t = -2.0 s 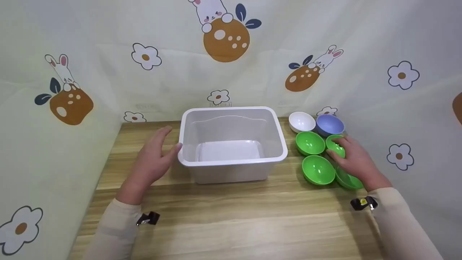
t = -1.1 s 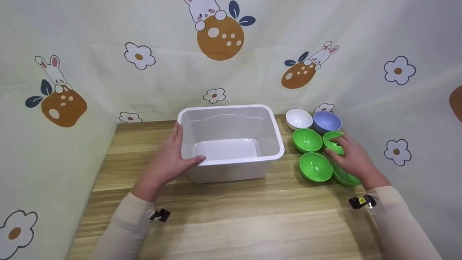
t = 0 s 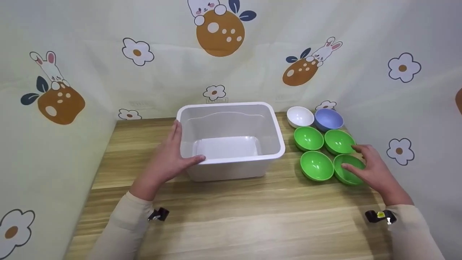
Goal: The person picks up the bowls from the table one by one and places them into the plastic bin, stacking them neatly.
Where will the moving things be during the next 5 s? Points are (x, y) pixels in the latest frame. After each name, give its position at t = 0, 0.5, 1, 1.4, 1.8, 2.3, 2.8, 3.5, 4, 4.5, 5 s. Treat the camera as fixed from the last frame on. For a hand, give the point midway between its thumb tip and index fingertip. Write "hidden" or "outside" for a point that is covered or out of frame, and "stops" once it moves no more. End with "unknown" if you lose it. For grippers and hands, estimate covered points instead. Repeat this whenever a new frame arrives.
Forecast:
green plastic bowl: (349, 170) (349, 170) (349, 169) (348, 168) (351, 167) (353, 158) (345, 147) (333, 136) (320, 129) (300, 126) (276, 123)
right hand: (344, 158) (349, 168) (345, 170) (346, 169) (348, 168) (351, 159) (343, 149) (330, 138) (316, 132) (295, 128) (271, 125)

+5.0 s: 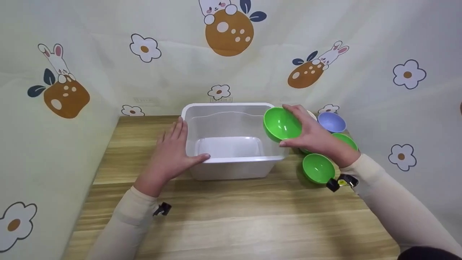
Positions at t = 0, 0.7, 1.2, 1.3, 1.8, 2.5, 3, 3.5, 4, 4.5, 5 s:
green plastic bowl: (282, 124) (267, 118) (260, 115) (258, 115) (249, 113) (240, 108) (233, 107) (226, 108) (220, 113) (214, 121) (212, 128)
right hand: (277, 127) (262, 120) (255, 118) (254, 117) (244, 117) (236, 111) (229, 111) (221, 113) (216, 116) (211, 125) (209, 132)

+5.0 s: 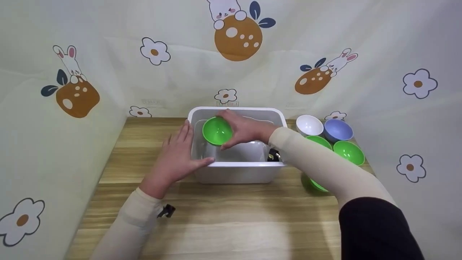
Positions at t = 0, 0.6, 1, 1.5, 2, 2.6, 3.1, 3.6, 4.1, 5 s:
green plastic bowl: (217, 131) (214, 139) (213, 143) (212, 146) (212, 147) (211, 148) (211, 149) stops
right hand: (215, 135) (212, 143) (211, 146) (211, 148) (212, 150) (212, 152) (213, 151) (213, 151) (218, 146) (255, 122)

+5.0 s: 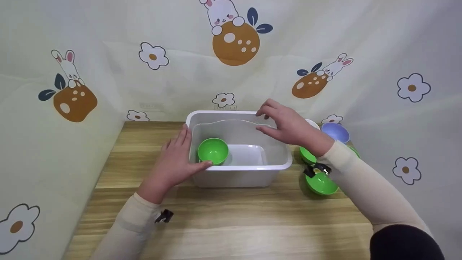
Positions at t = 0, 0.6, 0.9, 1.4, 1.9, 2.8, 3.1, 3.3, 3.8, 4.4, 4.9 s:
green plastic bowl: (323, 181) (323, 181) (323, 181) (323, 181) (323, 181) (321, 175) (321, 174) (320, 175) (320, 175) (321, 173) (321, 169)
right hand: (253, 126) (293, 142) (308, 152) (320, 164) (322, 172) (319, 180) (318, 180) (318, 180) (318, 180) (318, 179) (316, 174)

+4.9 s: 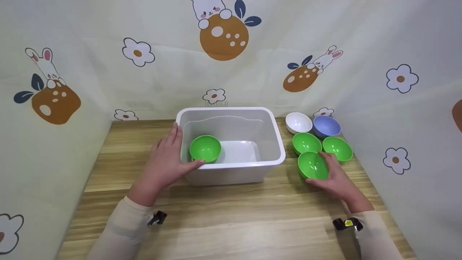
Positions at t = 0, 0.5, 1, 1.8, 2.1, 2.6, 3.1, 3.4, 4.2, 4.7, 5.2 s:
green plastic bowl: (313, 167) (311, 160) (310, 154) (311, 144) (311, 139) (307, 133) (302, 128) (298, 126) (290, 123) (280, 122) (271, 121)
right hand: (309, 168) (308, 162) (307, 155) (307, 145) (308, 140) (303, 134) (299, 130) (295, 128) (285, 125) (276, 125) (267, 124)

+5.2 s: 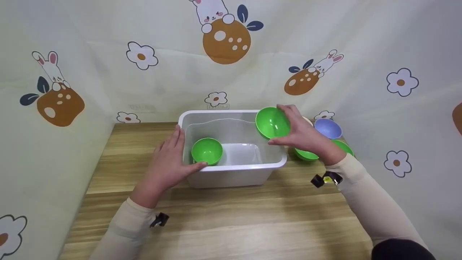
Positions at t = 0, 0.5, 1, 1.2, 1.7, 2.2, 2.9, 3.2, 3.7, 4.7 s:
green plastic bowl: (273, 123) (263, 123) (251, 123) (247, 122) (236, 122) (225, 124) (214, 126) (211, 128) (209, 129) (205, 140)
right hand: (268, 127) (260, 126) (248, 124) (245, 124) (233, 124) (222, 126) (210, 129) (208, 130) (207, 131) (202, 144)

